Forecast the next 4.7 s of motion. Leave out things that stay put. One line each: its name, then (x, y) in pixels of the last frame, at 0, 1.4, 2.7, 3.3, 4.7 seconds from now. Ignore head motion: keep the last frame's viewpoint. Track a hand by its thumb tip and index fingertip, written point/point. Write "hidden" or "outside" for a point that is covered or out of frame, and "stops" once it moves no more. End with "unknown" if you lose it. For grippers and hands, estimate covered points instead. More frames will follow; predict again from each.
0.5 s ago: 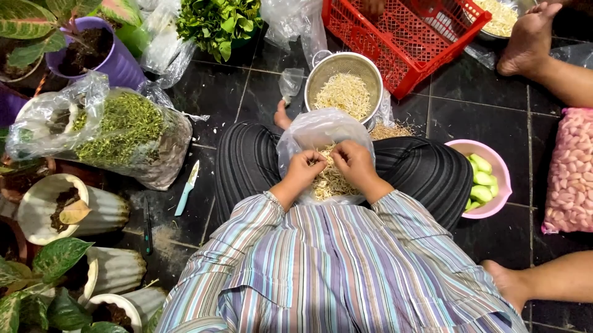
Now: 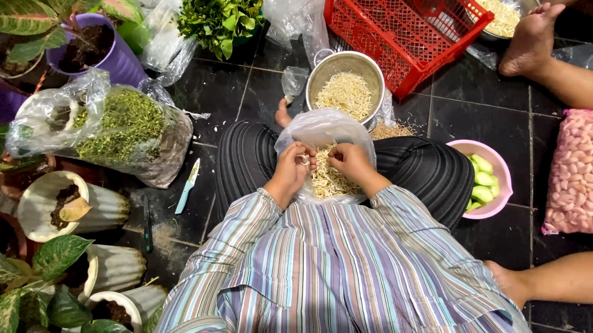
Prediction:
small bunch of bean sprouts: (305, 161) (329, 154) (322, 154) (321, 149) (328, 152)
left hand: (304, 146)/(308, 148) (324, 162)/(325, 157) (325, 158)/(325, 153) (314, 151)/(315, 151) (323, 157)/(324, 151)
right hand: (332, 162)/(331, 157) (333, 152)/(334, 152) (324, 152)/(327, 152) (331, 144)/(331, 141) (331, 148)/(334, 151)

